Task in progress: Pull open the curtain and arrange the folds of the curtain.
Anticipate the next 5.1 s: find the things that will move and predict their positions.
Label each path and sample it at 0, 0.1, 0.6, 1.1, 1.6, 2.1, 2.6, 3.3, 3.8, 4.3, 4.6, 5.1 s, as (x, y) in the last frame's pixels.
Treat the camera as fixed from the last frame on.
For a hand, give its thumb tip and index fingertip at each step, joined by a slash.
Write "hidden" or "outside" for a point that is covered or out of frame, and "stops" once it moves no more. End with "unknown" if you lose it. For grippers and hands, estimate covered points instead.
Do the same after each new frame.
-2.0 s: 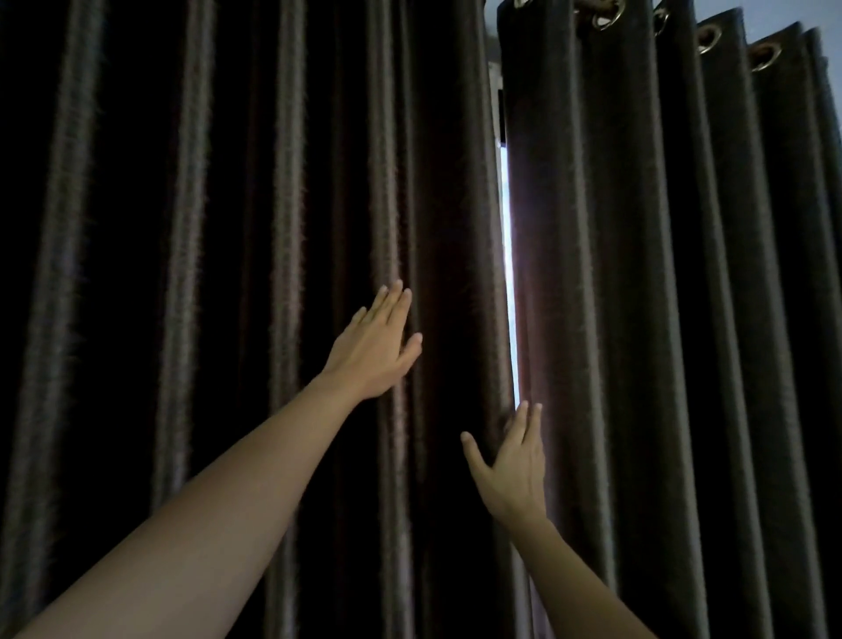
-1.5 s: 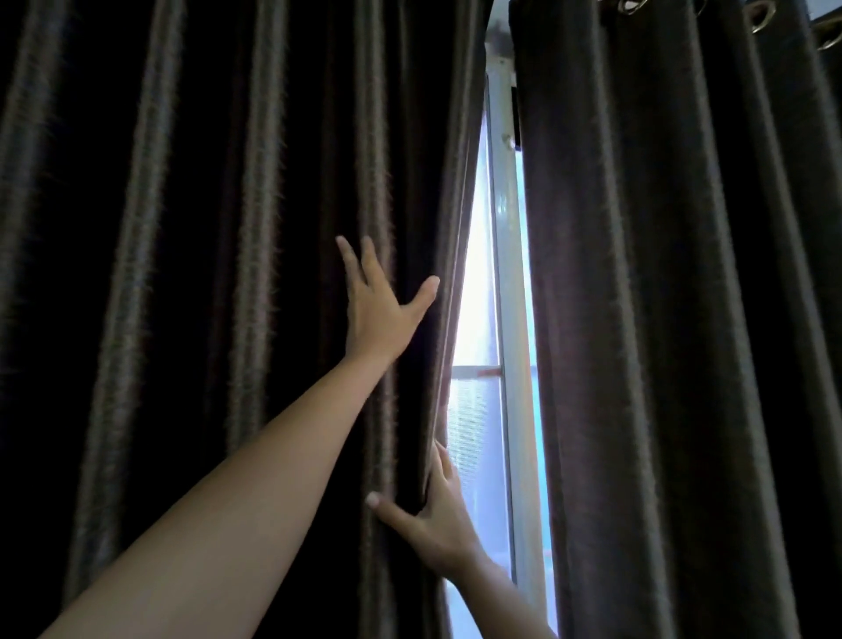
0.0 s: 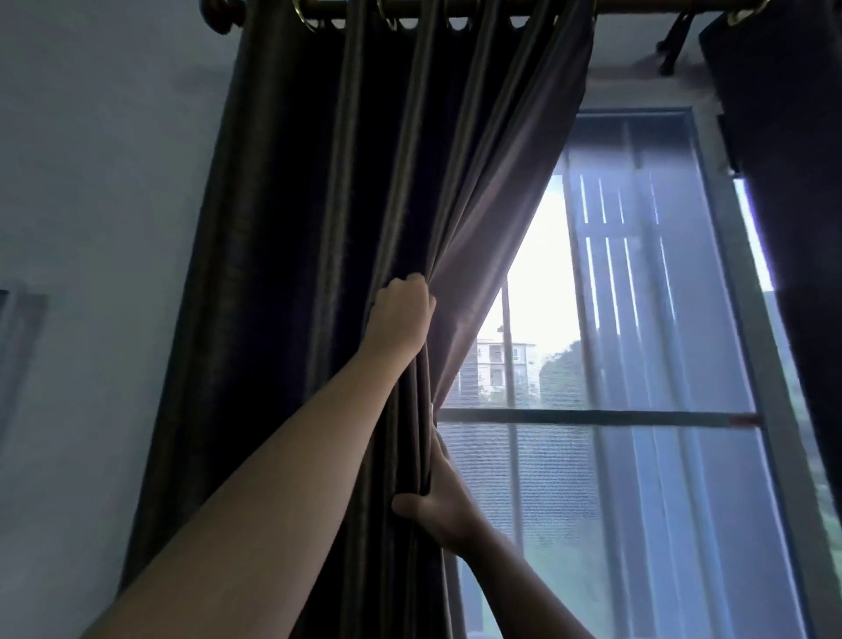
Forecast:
dark brown curtain panel: (335, 290) (311, 281) (277, 296) (275, 309) (279, 299) (288, 314) (258, 293) (225, 314) (220, 328) (263, 356) (263, 356) hidden
left hand: (415, 282)/(405, 289) (378, 275)/(370, 283) (277, 246)/(272, 228) (235, 323)/(219, 313) (229, 362)/(240, 317) (266, 384)/(284, 327) (253, 403)/(271, 343) (232, 394)/(249, 361) (183, 338)/(171, 299) (459, 339)/(449, 282) (705, 437)/(668, 377) outside
right hand: (384, 501)/(401, 407) (340, 494)/(358, 405) (287, 413)/(315, 366) (304, 302)/(364, 303) (329, 226)/(378, 223) (322, 252)/(351, 228) (251, 211)/(318, 203) (181, 246)/(212, 208) (246, 248)/(294, 231) (561, 366)/(601, 337) (833, 533)/outside outside

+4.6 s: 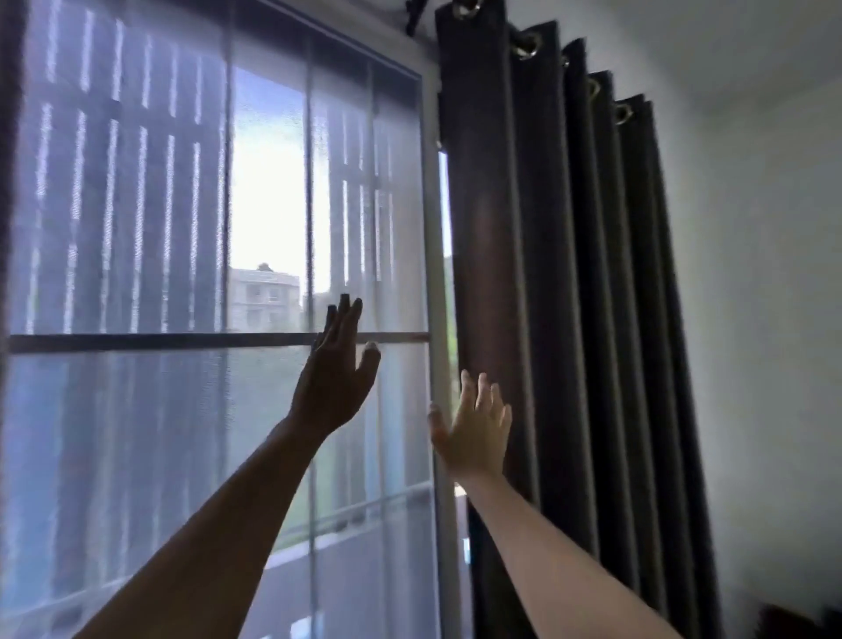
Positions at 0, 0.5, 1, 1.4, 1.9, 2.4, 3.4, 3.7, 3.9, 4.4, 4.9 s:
dark brown curtain panel: (572, 329) (572, 329) (569, 358) (590, 342) (636, 330) (660, 322) (668, 303) (692, 298) (692, 303) (686, 348) (681, 379)
left hand: (380, 345)/(364, 299) (510, 335)/(484, 304) (548, 326)/(508, 296) (572, 309)/(547, 272) (621, 299)/(610, 267) (654, 307)/(644, 278) (669, 271)/(655, 255) (697, 277)/(686, 262) (692, 279)/(679, 264) (672, 320)/(651, 306) (663, 398)/(644, 383)
right hand: (443, 402)/(476, 370) (527, 431)/(571, 401) (518, 419)/(564, 391) (557, 401)/(604, 370) (616, 374)/(660, 345) (652, 369)/(699, 348) (668, 340)/(717, 313) (693, 347)/(719, 326) (690, 359)/(682, 342) (675, 386)/(672, 363) (669, 431)/(667, 406)

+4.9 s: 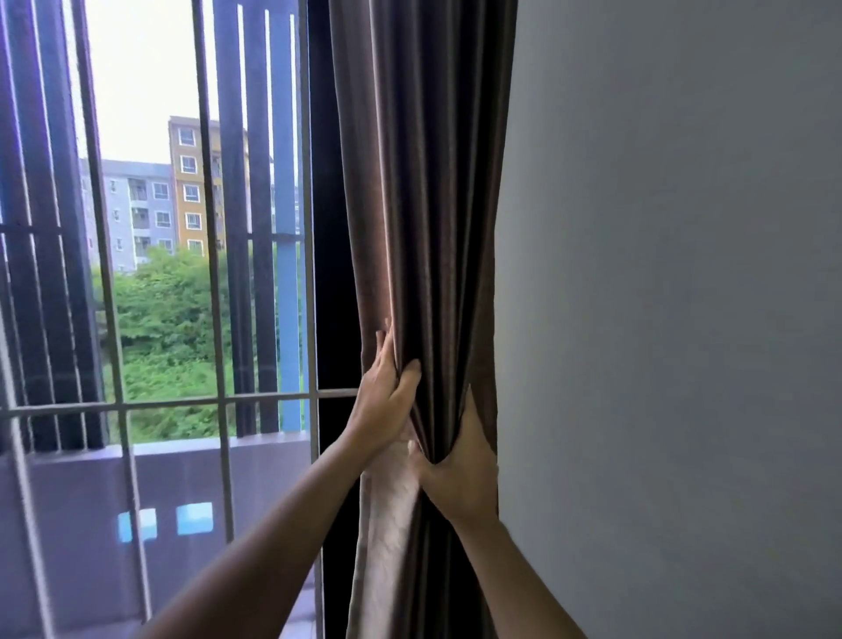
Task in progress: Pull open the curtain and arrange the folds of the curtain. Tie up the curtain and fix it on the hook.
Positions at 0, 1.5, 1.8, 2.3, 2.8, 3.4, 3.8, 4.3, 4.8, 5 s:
dark brown curtain panel: (428, 316) (412, 403) (423, 427) (421, 431) (426, 427) (419, 415) (416, 425) (438, 426) (410, 420) (413, 422)
left hand: (416, 360)/(407, 317) (286, 503)/(303, 459) (323, 514)/(341, 487) (316, 499)/(338, 454) (328, 510)/(354, 470) (326, 483)/(346, 440) (316, 501)/(351, 462) (406, 499)/(390, 452) (327, 499)/(356, 456) (335, 501)/(367, 465)
right hand: (403, 437)/(452, 378) (332, 542)/(337, 487) (319, 580)/(330, 498) (387, 497)/(409, 457) (324, 608)/(334, 523) (371, 529)/(372, 490) (371, 513)/(373, 463) (330, 625)/(330, 540) (427, 380)/(485, 334) (396, 444)/(414, 383)

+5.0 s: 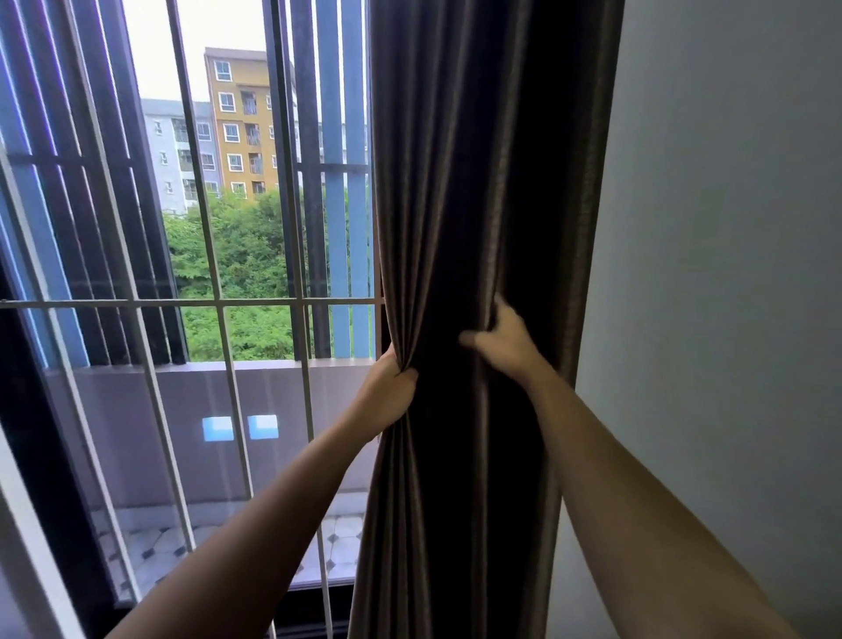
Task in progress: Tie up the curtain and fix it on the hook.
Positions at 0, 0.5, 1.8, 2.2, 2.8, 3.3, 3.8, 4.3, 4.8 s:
dark brown curtain panel: (474, 316) (486, 323) (457, 330) (444, 338) (441, 332) (436, 341) (445, 341) (440, 351) (435, 352)
left hand: (405, 378)/(430, 352) (418, 377)/(440, 348) (433, 369)/(432, 324) (432, 377)/(440, 351) (475, 358)/(457, 336) (451, 377)/(432, 350) (465, 400)/(446, 364) (459, 396)/(451, 380) (455, 389)/(446, 378)
right hand: (458, 334)/(474, 283) (436, 434)/(430, 382) (460, 394)/(451, 358) (420, 448)/(412, 414) (396, 435)/(404, 396) (405, 439)/(414, 394) (418, 463)/(411, 408) (414, 456)/(441, 417) (419, 454)/(429, 438)

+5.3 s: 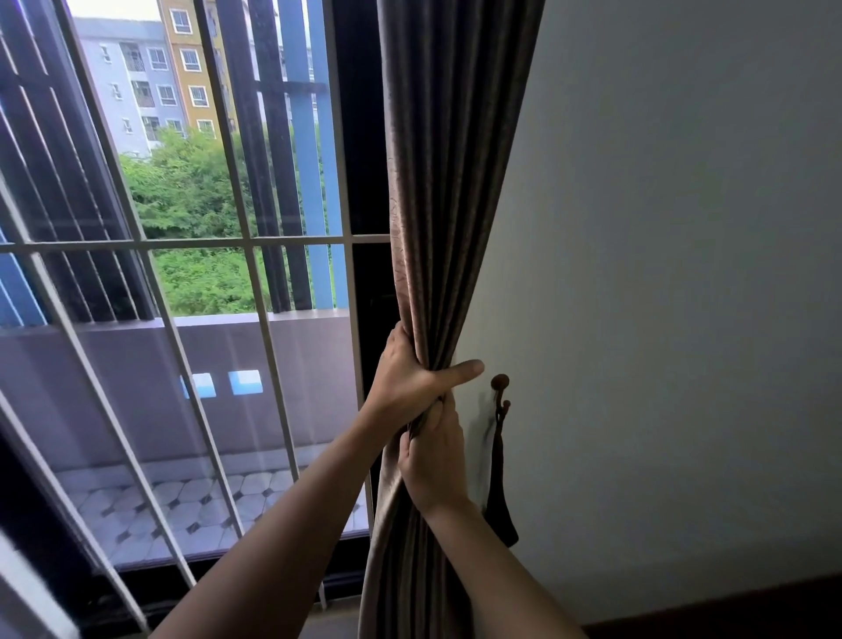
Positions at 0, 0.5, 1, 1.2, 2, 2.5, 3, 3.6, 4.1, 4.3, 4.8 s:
dark brown curtain panel: (433, 310) (430, 309) (416, 321) (416, 323) (430, 314) (436, 309) (439, 316) (456, 311) (464, 313) (466, 310) (469, 299)
brown fabric tieback: (500, 519) (500, 519) (500, 519) (502, 511) (488, 465) (354, 466) (335, 472) (285, 485) (334, 417) (342, 429) (346, 418)
left hand: (481, 364)/(430, 317) (458, 333)/(416, 311) (434, 320)/(412, 314) (434, 322)/(413, 316) (450, 320)/(431, 314) (454, 326)/(437, 314) (456, 333)/(439, 314) (482, 354)/(456, 321) (398, 387)/(422, 348) (419, 420)/(431, 395) (425, 385)/(427, 386)
right hand: (408, 408)/(426, 372) (395, 461)/(412, 408) (476, 405)/(473, 396) (486, 438)/(499, 434) (479, 458)/(478, 451) (424, 416)/(417, 401) (420, 417)/(437, 398) (400, 395)/(448, 371) (430, 380)/(457, 383) (427, 388)/(457, 389) (428, 365)/(448, 382)

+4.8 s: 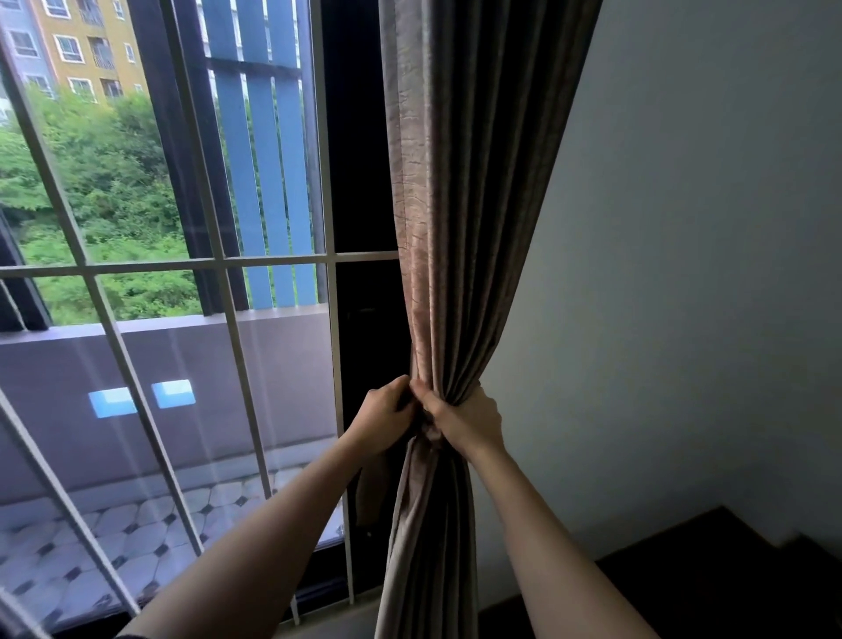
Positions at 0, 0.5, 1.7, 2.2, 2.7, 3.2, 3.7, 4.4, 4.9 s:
dark brown curtain panel: (457, 316) (448, 341) (455, 327) (451, 322) (448, 325) (446, 330) (448, 330) (430, 340) (424, 343)
brown fabric tieback: (379, 461) (371, 416) (451, 420) (447, 417) (455, 413) (449, 412) (446, 415) (468, 412) (486, 482)
left hand: (411, 399)/(413, 400) (366, 389)/(371, 387) (462, 447)/(457, 403) (468, 433)/(449, 396) (465, 420)/(452, 393) (464, 417)/(451, 391) (462, 420)/(450, 394) (442, 417)/(435, 392) (435, 413)/(426, 393)
right hand: (422, 383)/(437, 397) (435, 384)/(442, 384) (432, 387)/(436, 401) (462, 421)/(468, 417) (454, 425)/(467, 392) (458, 423)/(462, 406) (464, 411)/(467, 405) (482, 425)/(491, 429) (485, 442)/(482, 448)

